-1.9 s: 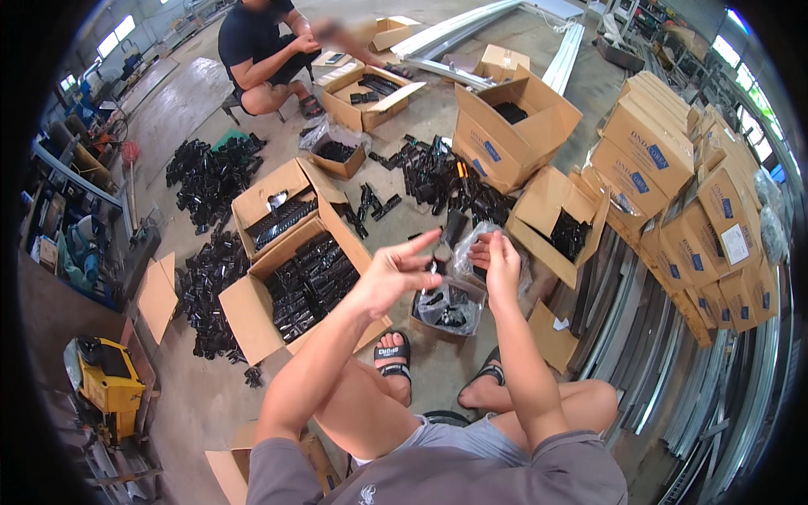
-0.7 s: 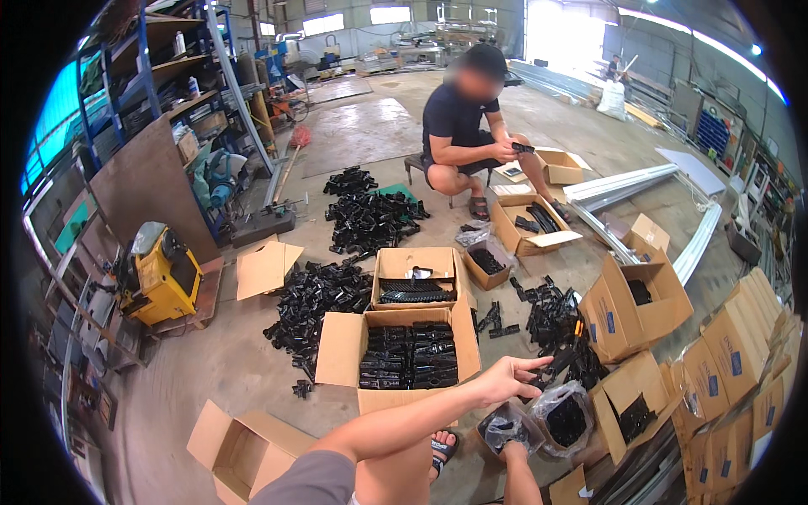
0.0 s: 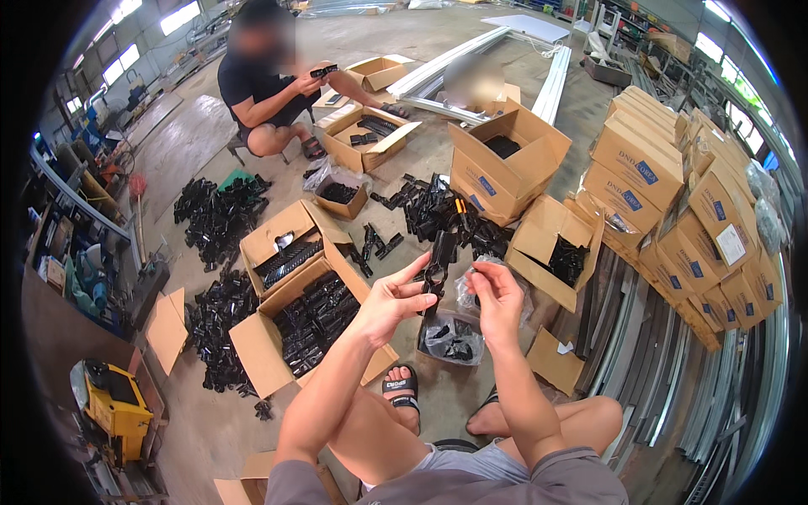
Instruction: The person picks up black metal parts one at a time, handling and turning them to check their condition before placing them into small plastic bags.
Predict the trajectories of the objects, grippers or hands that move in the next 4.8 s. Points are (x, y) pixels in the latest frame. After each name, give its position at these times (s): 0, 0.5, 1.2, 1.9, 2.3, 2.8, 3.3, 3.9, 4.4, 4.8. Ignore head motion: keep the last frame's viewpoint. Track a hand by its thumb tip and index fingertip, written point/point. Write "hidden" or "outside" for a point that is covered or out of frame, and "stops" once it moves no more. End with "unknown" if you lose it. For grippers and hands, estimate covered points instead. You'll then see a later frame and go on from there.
left hand: (434, 301)/(427, 256) (434, 305)/(428, 258) (438, 307)/(436, 260) (438, 310)/(437, 263) (437, 311)/(436, 263) (412, 310)/(409, 246) (423, 302)/(418, 249) (437, 305)/(432, 254) stops
right hand: (475, 276)/(474, 267) (456, 270)/(457, 263) (464, 262)/(460, 277) (463, 271)/(461, 276) (473, 269)/(465, 282) (446, 312)/(452, 299) (438, 298)/(447, 291) (451, 284)/(450, 293) (461, 276)/(461, 264) (460, 265)/(462, 263)

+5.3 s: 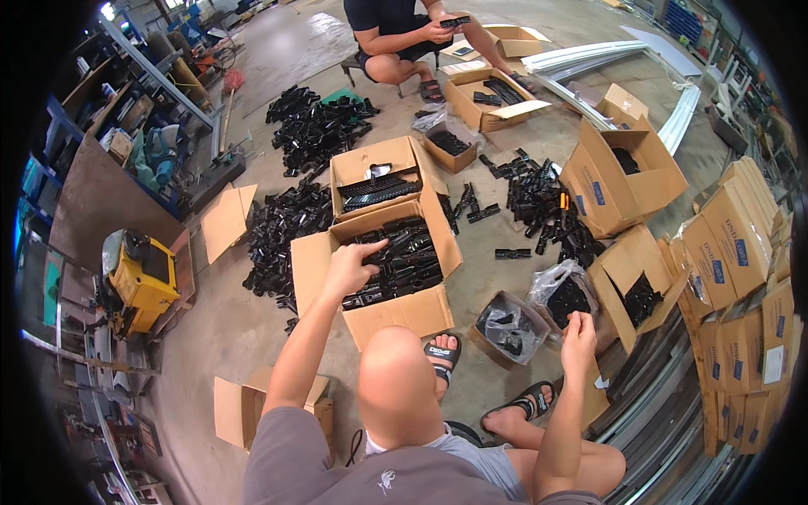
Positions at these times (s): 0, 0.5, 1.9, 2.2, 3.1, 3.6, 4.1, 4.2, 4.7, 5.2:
black metal clamp half: (513, 254) (513, 254) (522, 257) (511, 257) (626, 282) (655, 260) (613, 246) (616, 235) (613, 238) (615, 258)
black metal clamp half: hidden hidden (544, 248) (534, 250) (603, 292) (623, 267) (616, 274) (616, 269) (607, 269) (605, 284)
left hand: (378, 272)/(387, 241) (348, 303)/(358, 282) (505, 274)/(505, 265) (507, 275)/(501, 273) (592, 278)/(602, 262) (618, 263)/(620, 243) (597, 272)/(597, 270) (597, 265)/(597, 265) (599, 269)/(596, 267) (608, 287)/(604, 280)
right hand: (577, 312)/(571, 317) (550, 323)/(550, 324) (533, 253)/(549, 256) (530, 256)/(533, 265) (591, 293)/(581, 292) (612, 283)/(609, 279) (595, 286)/(584, 297) (595, 278)/(584, 285) (579, 292)/(589, 301) (618, 279)/(616, 273)

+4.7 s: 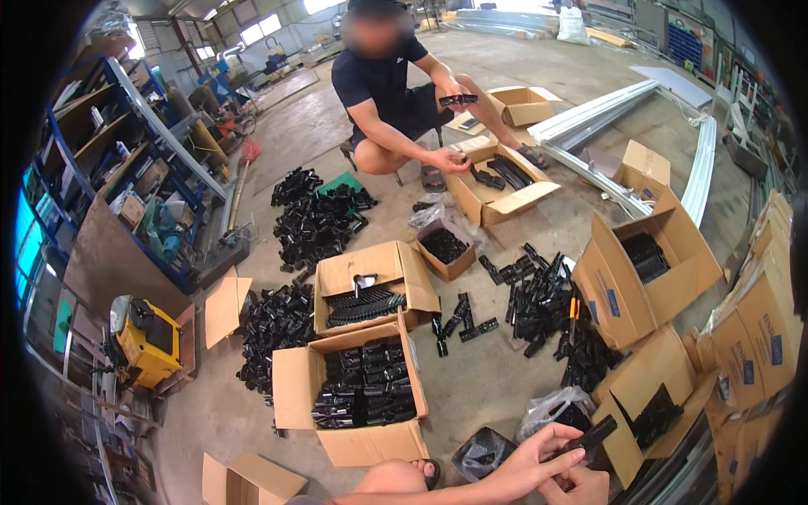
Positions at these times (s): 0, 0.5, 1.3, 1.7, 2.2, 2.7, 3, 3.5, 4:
black metal clamp half: (586, 441) (581, 454) (575, 457) (576, 455) (579, 465) (577, 467) (574, 470) stops
black metal clamp half: (588, 443) (583, 457) (577, 461) (578, 458) (580, 470) (579, 471) (576, 475) stops
left hand: (575, 448)/(576, 437) (581, 468)/(582, 454) (568, 474)/(573, 446) (566, 469)/(574, 444) (546, 491)/(564, 466) (551, 489)/(564, 465) (550, 489)/(561, 469) (549, 497)/(562, 477) (539, 503)/(561, 482)
right hand: (542, 474)/(557, 478) (603, 448)/(607, 434) (598, 457)/(603, 438) (598, 455)/(603, 436) (602, 461)/(609, 441) (596, 465)/(608, 443) (595, 469)/(607, 449) (600, 469)/(609, 450) (601, 473)/(609, 453)

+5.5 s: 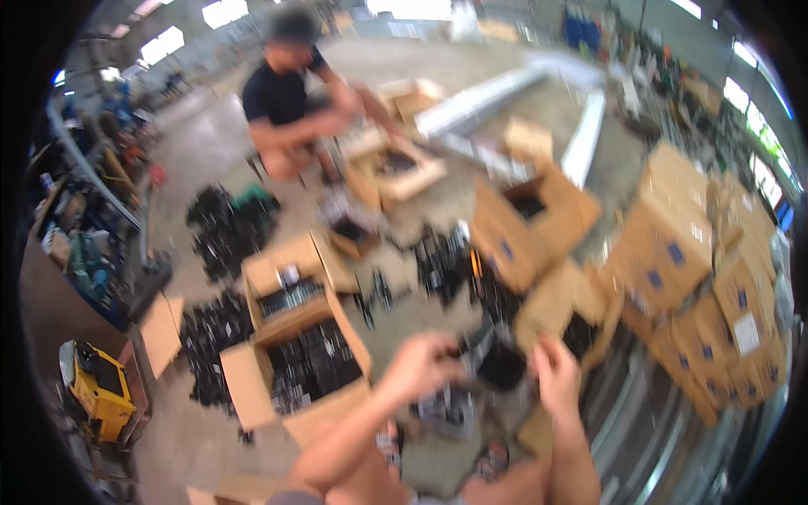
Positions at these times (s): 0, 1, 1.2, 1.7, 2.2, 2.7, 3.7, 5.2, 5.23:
black metal clamp half: (467, 346) (438, 352) (436, 349) (441, 348) (445, 355) (439, 356) (449, 333) (448, 327) (447, 326)
black metal clamp half: (467, 348) (439, 355) (438, 352) (442, 352) (445, 358) (440, 359) (454, 336) (454, 329) (453, 328)
left hand: (456, 373)/(452, 351) (417, 371)/(417, 353) (413, 367)/(414, 349) (415, 364)/(419, 349) (417, 364)/(421, 353) (417, 364)/(422, 354) (439, 369)/(444, 321) (440, 367)/(434, 316) (439, 367)/(433, 316)
right hand: (535, 352)/(537, 339) (490, 355)/(494, 352) (491, 355)/(495, 354) (509, 367)/(507, 361) (473, 353)/(475, 346) (453, 356)/(455, 353) (454, 410)/(456, 409) stops

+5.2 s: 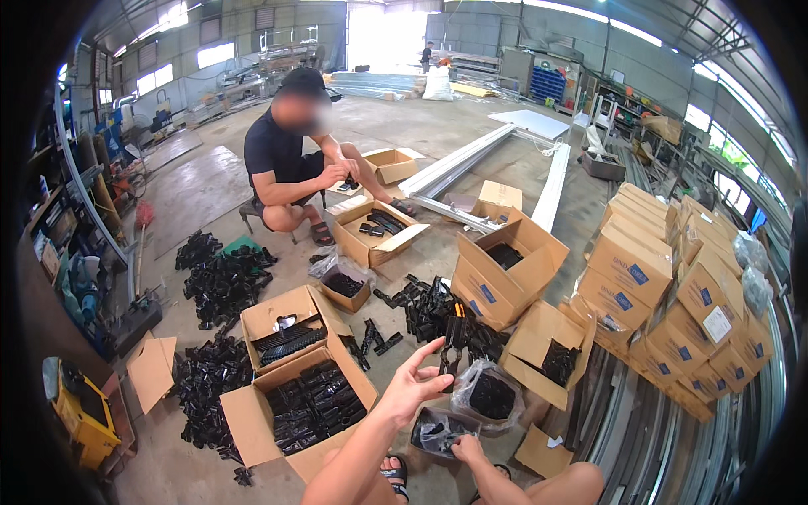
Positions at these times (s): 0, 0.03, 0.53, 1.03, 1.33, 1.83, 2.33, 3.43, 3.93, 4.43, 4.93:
black metal clamp half: (452, 348) (451, 348) (455, 352) (487, 376) (490, 380) (500, 384) (502, 387) (501, 385) (498, 388) (492, 406) (485, 385)
black metal clamp half: (457, 350) (456, 349) (460, 354) (490, 378) (492, 382) (502, 386) (504, 389) (503, 387) (500, 389) (494, 408) (488, 386)
left hand: (449, 380)/(439, 342) (448, 380)/(438, 342) (453, 381)/(441, 344) (484, 405)/(475, 363) (489, 411)/(477, 368) (497, 413)/(490, 372) (496, 418)/(489, 375) (494, 420)/(490, 376) (493, 418)/(489, 375) (471, 416)/(498, 397) (486, 390)/(481, 385)
right hand: (452, 445)/(453, 443) (452, 445)/(453, 442) (478, 408)/(478, 405) (514, 373)/(513, 363) (512, 377)/(512, 365) (519, 380)/(522, 371) (521, 376)/(522, 381) (519, 379)/(520, 383) (532, 375)/(520, 391) (510, 392)/(504, 405) (491, 405)/(500, 391)

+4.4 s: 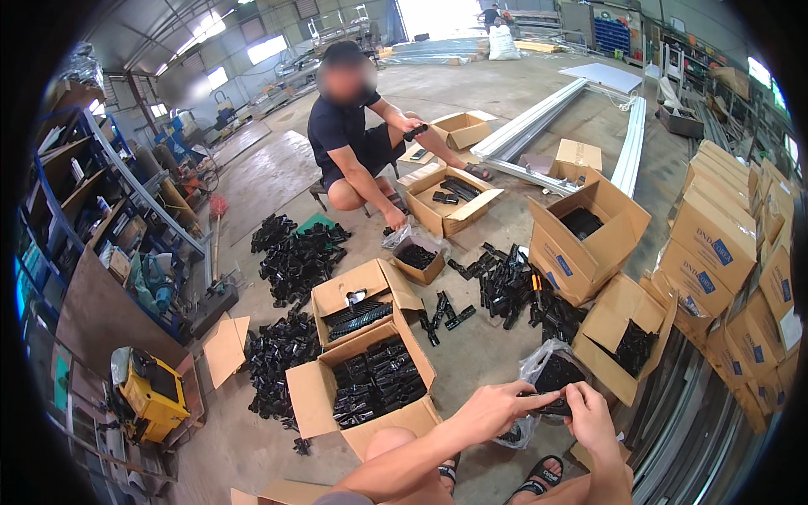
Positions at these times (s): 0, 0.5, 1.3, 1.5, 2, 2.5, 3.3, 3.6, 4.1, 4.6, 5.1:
black metal clamp half: (549, 401) (545, 376) (554, 398) (554, 402) (554, 402) (519, 369) (518, 351) (521, 354) (535, 371) (546, 363) (536, 391)
black metal clamp half: (550, 404) (548, 378) (556, 400) (556, 405) (557, 405) (520, 372) (520, 354) (522, 357) (537, 375) (548, 367) (537, 395)
left hand: (525, 410)/(556, 392) (544, 383)/(544, 373) (545, 421)/(549, 390) (544, 424)/(550, 393) (546, 432)/(546, 414) (509, 392)/(520, 353) (504, 372)/(508, 344) (502, 374)/(508, 347) (511, 386)/(520, 362) (513, 379)/(525, 357) (516, 406)/(528, 379)
right hand: (571, 387)/(563, 400) (546, 401)/(559, 386) (563, 396)/(567, 378) (563, 398)/(568, 381) (572, 390)/(574, 376) (589, 373)/(587, 372) (542, 394)/(551, 392) (551, 393)/(552, 392) (542, 395)/(549, 391) (567, 352)/(563, 345) (548, 385)/(550, 379)

